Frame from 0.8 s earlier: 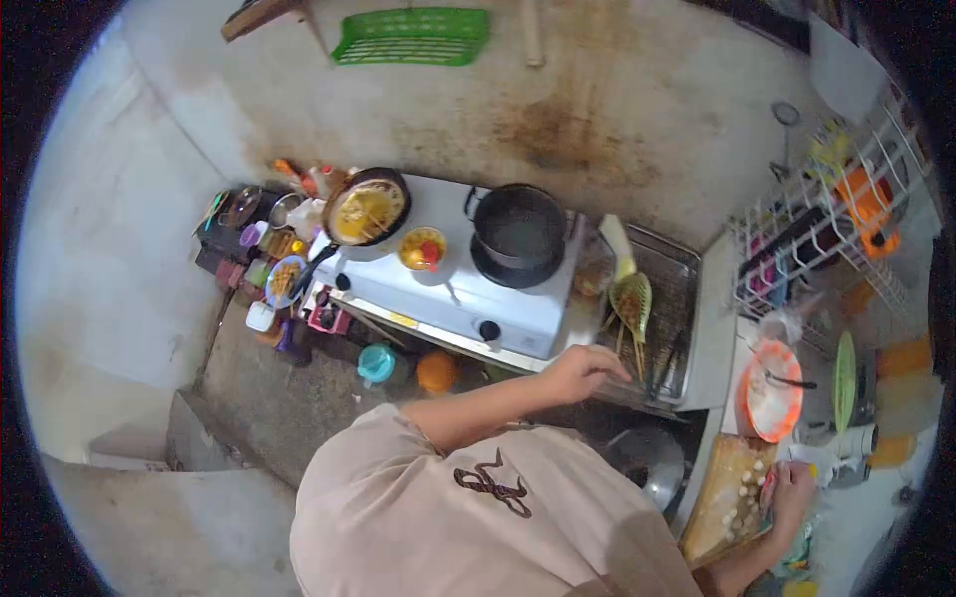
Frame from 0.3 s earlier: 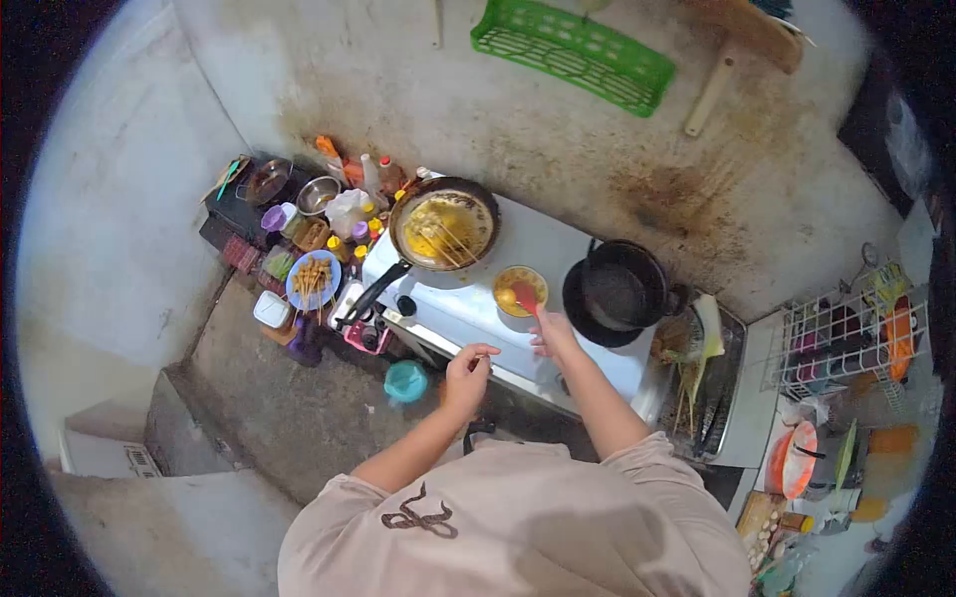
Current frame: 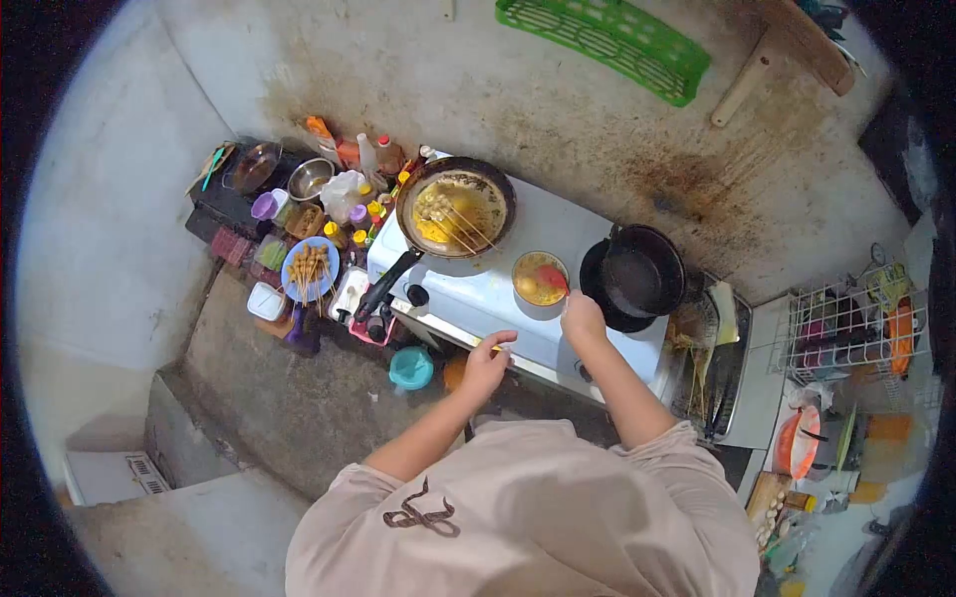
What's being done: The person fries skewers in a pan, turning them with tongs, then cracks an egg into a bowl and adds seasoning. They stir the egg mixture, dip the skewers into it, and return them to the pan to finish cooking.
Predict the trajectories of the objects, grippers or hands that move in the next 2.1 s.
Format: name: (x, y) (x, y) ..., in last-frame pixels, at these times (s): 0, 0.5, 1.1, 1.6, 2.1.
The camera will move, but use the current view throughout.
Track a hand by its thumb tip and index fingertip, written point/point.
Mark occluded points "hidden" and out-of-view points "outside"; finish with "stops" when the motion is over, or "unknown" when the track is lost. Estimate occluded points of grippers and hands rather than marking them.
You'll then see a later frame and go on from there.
left hand: (509, 351)/(513, 336) (520, 336)/(515, 313) (531, 337)/(525, 304) stops

